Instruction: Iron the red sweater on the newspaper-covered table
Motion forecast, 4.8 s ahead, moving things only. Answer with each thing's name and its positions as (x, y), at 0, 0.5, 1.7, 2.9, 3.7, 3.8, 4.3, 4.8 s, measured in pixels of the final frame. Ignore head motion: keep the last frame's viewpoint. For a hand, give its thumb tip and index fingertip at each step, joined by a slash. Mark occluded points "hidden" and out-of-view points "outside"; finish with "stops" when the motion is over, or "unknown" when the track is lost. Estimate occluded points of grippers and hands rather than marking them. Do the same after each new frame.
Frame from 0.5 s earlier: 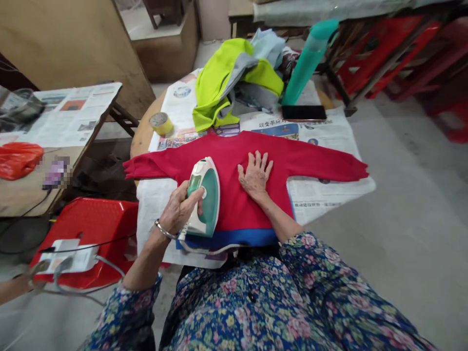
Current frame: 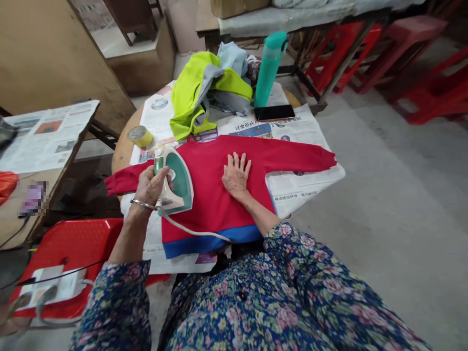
white and teal steam iron: (173, 180) (208, 192) (196, 204) (214, 158) (182, 190) (182, 187) (181, 183) (174, 189)
left hand: (173, 164)/(166, 176) (208, 183)/(201, 194) (197, 196)/(189, 208) (216, 153)/(208, 155) (182, 174)/(174, 185) (181, 168)/(172, 179) (178, 159)/(170, 170) (166, 162)/(160, 180)
right hand: (226, 167)/(226, 156) (229, 166)/(228, 156) (226, 166)/(225, 155) (226, 173)/(233, 160) stops

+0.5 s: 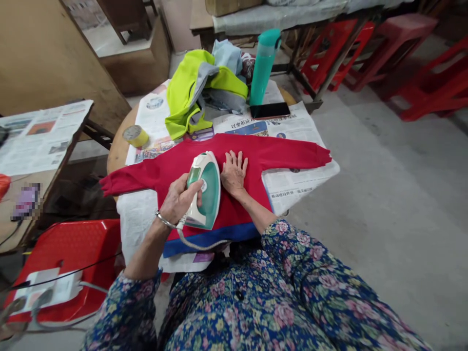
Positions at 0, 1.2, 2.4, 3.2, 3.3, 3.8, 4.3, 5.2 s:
white and teal steam iron: (204, 190) (193, 203) (210, 156) (178, 189) (178, 186) (177, 182) (170, 188) (200, 196)
left hand: (204, 181)/(197, 193) (193, 194)/(186, 206) (211, 151)/(204, 154) (178, 173)/(169, 184) (176, 167)/(168, 178) (174, 158)/(166, 169) (161, 161)/(155, 179) (203, 177)/(194, 190)
right hand: (226, 165)/(224, 154) (223, 164)/(222, 153) (222, 172)/(230, 159) stops

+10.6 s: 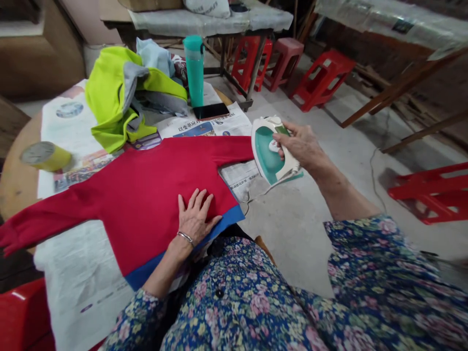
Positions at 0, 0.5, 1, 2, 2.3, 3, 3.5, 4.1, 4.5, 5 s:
white and teal steam iron: (274, 150) (232, 197) (225, 173) (165, 233) (158, 239) (152, 232) (206, 218) (160, 207) (175, 206) (145, 174)
left hand: (216, 214)/(211, 195) (226, 219)/(202, 190) (224, 223)/(222, 206) (197, 259)/(204, 249) (196, 261)/(203, 252) (198, 256)/(204, 251) (199, 255)/(204, 252) (198, 255)/(203, 251) (183, 238)/(186, 230) (184, 229)/(170, 214)
right hand: (264, 137)/(265, 130) (229, 193)/(217, 174) (218, 166)/(211, 152) (173, 245)/(139, 247) (165, 252)/(130, 258) (154, 247)/(122, 244) (212, 226)/(189, 215) (147, 204)/(136, 189) (157, 204)/(150, 188) (120, 165)/(122, 162)

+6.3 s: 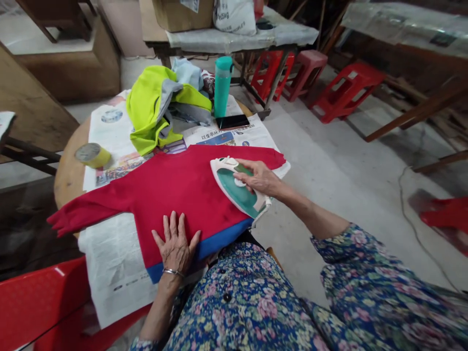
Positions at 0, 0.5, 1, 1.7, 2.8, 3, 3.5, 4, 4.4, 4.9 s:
white and teal steam iron: (239, 186) (219, 163) (271, 162) (245, 191) (240, 174) (237, 161) (230, 170) (226, 165) (234, 188) (220, 200)
right hand: (230, 175)/(225, 163) (209, 155)/(206, 152) (266, 150)/(268, 145) (240, 179)/(235, 165) (231, 161)/(230, 157) (227, 149)/(229, 146) (221, 162)/(217, 152) (215, 158)/(213, 147) (226, 176)/(224, 164) (210, 187)/(208, 169)

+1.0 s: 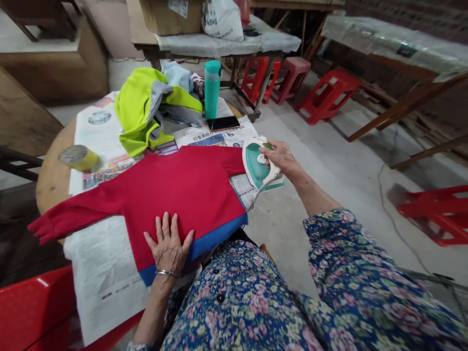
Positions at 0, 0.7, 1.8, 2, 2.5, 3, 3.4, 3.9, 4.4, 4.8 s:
white and teal steam iron: (260, 162) (236, 190) (231, 174) (228, 161) (221, 170) (217, 166) (225, 187) (212, 199) (194, 212) (193, 212)
right hand: (255, 150)/(257, 146) (231, 178)/(226, 165) (222, 162)/(221, 157) (218, 150)/(219, 147) (212, 162)/(208, 153) (206, 159)/(204, 148) (217, 176)/(215, 164) (201, 187)/(199, 169) (181, 220)/(178, 186) (198, 244)/(189, 204)

